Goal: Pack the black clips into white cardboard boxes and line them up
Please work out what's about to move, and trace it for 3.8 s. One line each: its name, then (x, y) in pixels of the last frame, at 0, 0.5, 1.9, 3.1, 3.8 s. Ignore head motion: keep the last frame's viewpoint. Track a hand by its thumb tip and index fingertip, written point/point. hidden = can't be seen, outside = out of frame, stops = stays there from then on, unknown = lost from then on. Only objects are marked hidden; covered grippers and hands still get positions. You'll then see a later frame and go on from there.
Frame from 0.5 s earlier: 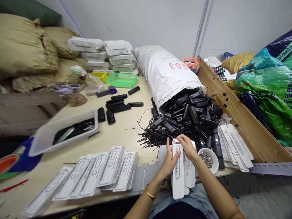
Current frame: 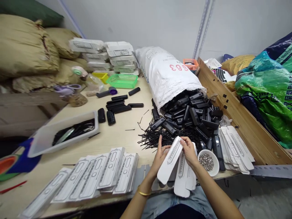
white cardboard box: (170, 161) (157, 142) (154, 140) (171, 142) (172, 151)
black plastic clip: (169, 128) (169, 128) hidden (171, 144) hidden
left hand: (172, 149)/(162, 137) (165, 146)/(155, 137) (162, 144)/(151, 137) (174, 148)/(166, 134) (179, 152)/(169, 138)
right hand: (182, 139)/(181, 139) (163, 139)/(165, 136) (180, 132)/(179, 130) (178, 140)/(178, 141) (177, 146)/(173, 145)

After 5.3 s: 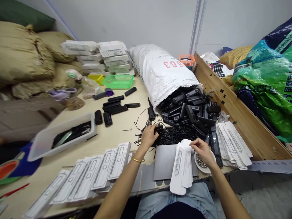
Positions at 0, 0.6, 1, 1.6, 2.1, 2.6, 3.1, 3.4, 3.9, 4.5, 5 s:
white cardboard box: (179, 169) (179, 169) (179, 169) (179, 169) (178, 167) (177, 162) (176, 164) (173, 164) (170, 164) (170, 148) (157, 135)
black plastic clip: (157, 129) (162, 141) (162, 142) (161, 141) (161, 137) (163, 129) (163, 129) (163, 129) (163, 129) (163, 129) (169, 119)
left hand: (157, 132)/(158, 126) (159, 136)/(162, 133) (159, 137)/(161, 133) (155, 138)/(157, 134) (160, 133)/(158, 130) (180, 146)/(185, 143) (175, 142)/(172, 135) (174, 143)/(163, 133) (174, 146)/(163, 132) (170, 148)/(168, 134) (160, 140)/(154, 131)
right hand: (193, 145)/(193, 146) (178, 144)/(175, 143) (177, 143)/(176, 143) (177, 146)/(175, 143) (188, 153)/(187, 145) (182, 135)/(187, 136) (178, 135)/(177, 140) (173, 134)/(174, 136) (174, 137)/(174, 137) (178, 130)/(175, 132) (174, 123)/(174, 118)

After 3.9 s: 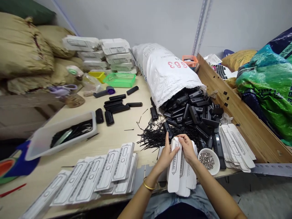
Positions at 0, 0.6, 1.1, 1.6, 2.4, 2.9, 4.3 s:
white cardboard box: (175, 165) (175, 149) (160, 135) (161, 139) (172, 144) (164, 149) (107, 182)
black plastic clip: (167, 129) (167, 129) (173, 119) hidden hidden hidden hidden
left hand: (179, 147)/(167, 133) (175, 149)/(172, 135) (163, 141)/(157, 131) (165, 145)/(158, 134) (175, 151)/(173, 138) (176, 147)/(167, 137) (144, 140)/(141, 133)
right hand: (179, 138)/(178, 138) (182, 131)/(179, 133) (177, 124)/(177, 119) (181, 130)/(181, 130) (173, 135)/(174, 132) (172, 146)/(169, 142) (199, 152)/(199, 154)

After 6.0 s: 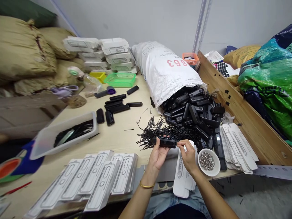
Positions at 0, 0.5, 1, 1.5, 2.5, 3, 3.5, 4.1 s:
white cardboard box: (181, 172) (181, 172) (180, 167) (177, 158) (176, 170) (169, 153) (160, 141) (166, 140)
black plastic clip: (164, 142) (155, 149) (165, 133) (164, 128) (164, 128) (164, 128) (176, 130) hidden
left hand: (159, 139)/(163, 135) (161, 149)/(159, 141) (173, 137)/(164, 126) (179, 143)/(174, 132) (181, 148)/(169, 136) (172, 158)/(168, 144) (165, 146)/(160, 138) (169, 144)/(162, 132)
right hand: (180, 144)/(178, 145) (186, 149)/(185, 144) (189, 147)/(190, 146) (183, 131)/(183, 131) (181, 142)/(179, 143) (170, 134)/(171, 133) (179, 132)/(178, 126) (184, 128)/(182, 128)

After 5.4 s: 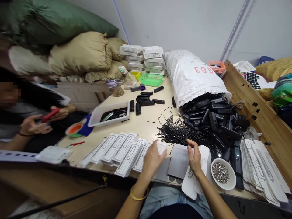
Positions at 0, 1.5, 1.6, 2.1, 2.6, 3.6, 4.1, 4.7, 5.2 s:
white cardboard box: (161, 148) (139, 148) (139, 150) (137, 156) stops
black plastic clip: (205, 117) (205, 117) (205, 117) (205, 117) (204, 114) (182, 134) (184, 136) (183, 137) (180, 137)
left hand: (165, 150)/(160, 142) (158, 139)/(155, 134) (159, 142)/(156, 133) (154, 152)/(163, 141) (205, 120)/(202, 118) (180, 131)/(185, 130) (182, 131)/(183, 130) (179, 135)/(178, 131) (181, 135)/(179, 132)
right hand: (189, 147)/(187, 141) (199, 143)/(197, 143) (206, 144)/(204, 144) (218, 155)/(216, 155) (221, 164)/(220, 167) (197, 142)/(195, 141) (196, 144)/(195, 144) (201, 147)/(198, 147) (197, 145)/(195, 145)

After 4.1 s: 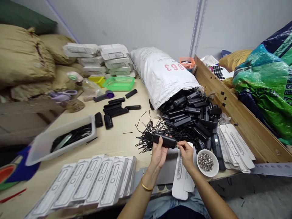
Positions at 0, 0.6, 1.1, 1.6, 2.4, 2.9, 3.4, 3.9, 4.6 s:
left hand: (162, 136)/(163, 134) (157, 142)/(156, 138) (161, 141)/(160, 137) (167, 145)/(164, 139) (169, 147)/(165, 141) (172, 150)/(165, 141) stops
right hand: (179, 145)/(178, 146) (183, 147)/(181, 147) (179, 146)/(177, 146) (174, 149)/(174, 151) (173, 149)/(174, 151) stops

